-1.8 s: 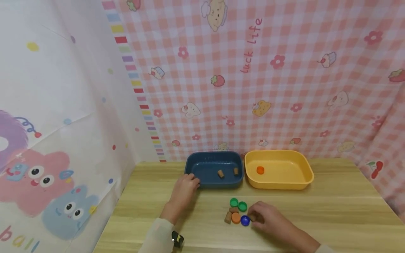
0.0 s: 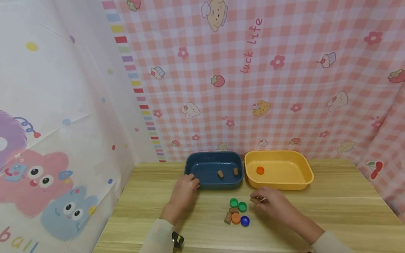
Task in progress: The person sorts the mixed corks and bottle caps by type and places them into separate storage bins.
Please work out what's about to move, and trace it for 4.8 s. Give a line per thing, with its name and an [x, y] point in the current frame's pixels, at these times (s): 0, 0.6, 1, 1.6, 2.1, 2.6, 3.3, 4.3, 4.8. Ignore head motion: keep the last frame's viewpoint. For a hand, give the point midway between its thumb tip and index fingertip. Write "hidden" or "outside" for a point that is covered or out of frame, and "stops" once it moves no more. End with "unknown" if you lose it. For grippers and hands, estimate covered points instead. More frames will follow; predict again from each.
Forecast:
brown cork: [254, 200] [250, 183] [246, 175] [238, 169] [233, 166] [230, 166] [229, 165] [229, 172] [229, 172]
right hand: [249, 198] [246, 181] [242, 174] [235, 168] [229, 165] [227, 166] stops

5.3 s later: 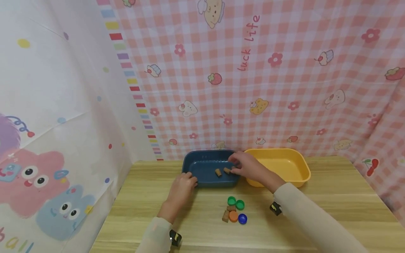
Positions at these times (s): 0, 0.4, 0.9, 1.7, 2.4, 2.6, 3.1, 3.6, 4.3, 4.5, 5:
green bottle cap: [240, 204] [240, 204] [240, 204] [240, 204] [240, 204] [240, 204] [242, 204] [243, 204] [251, 195] [255, 189] [261, 180]
right hand: [227, 165] [232, 172] [238, 182] [238, 195] [234, 201] [234, 201] [236, 202] [237, 202] [244, 193] [249, 188] [256, 179]

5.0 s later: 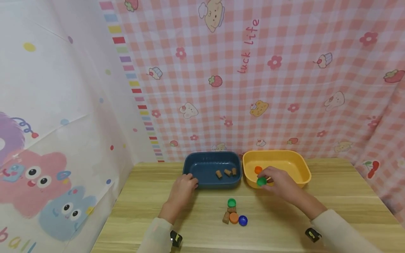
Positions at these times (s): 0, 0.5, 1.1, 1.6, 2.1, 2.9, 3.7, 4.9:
green bottle cap: [261, 181] [268, 170] [269, 164] [270, 163] [269, 162] [267, 169] stops
right hand: [256, 180] [261, 170] [262, 164] [263, 162] [263, 161] [262, 161] [259, 163] [253, 177]

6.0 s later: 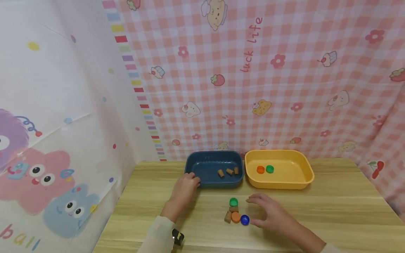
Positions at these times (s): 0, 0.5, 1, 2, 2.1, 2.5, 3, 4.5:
blue bottle cap: [245, 219] [245, 219] [245, 220] [250, 219] [251, 217] [256, 209] [263, 195] [282, 166]
right hand: [244, 207] [239, 219] [240, 218] [244, 216] [245, 215] [250, 206] [257, 194] [275, 166]

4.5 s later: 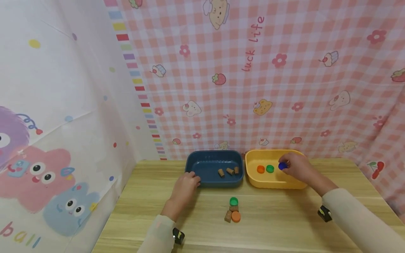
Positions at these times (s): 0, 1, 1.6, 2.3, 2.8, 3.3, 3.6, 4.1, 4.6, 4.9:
right hand: [275, 166] [277, 163] [276, 163] [276, 164] [272, 162] [266, 172] [258, 181] [245, 197] [234, 210] [231, 213]

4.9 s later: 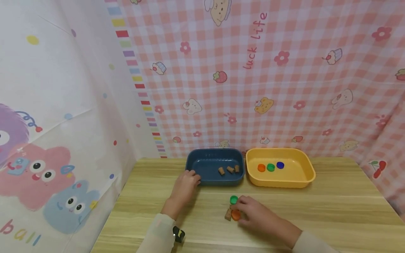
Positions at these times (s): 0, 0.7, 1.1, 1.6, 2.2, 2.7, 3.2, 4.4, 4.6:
orange bottle cap: [236, 215] [238, 217] [238, 219] [240, 214] [251, 201] [263, 186] [275, 174] [287, 165] [287, 166]
right hand: [231, 211] [231, 214] [231, 214] [231, 210] [245, 198] [256, 186] [268, 174] [280, 168] [280, 168]

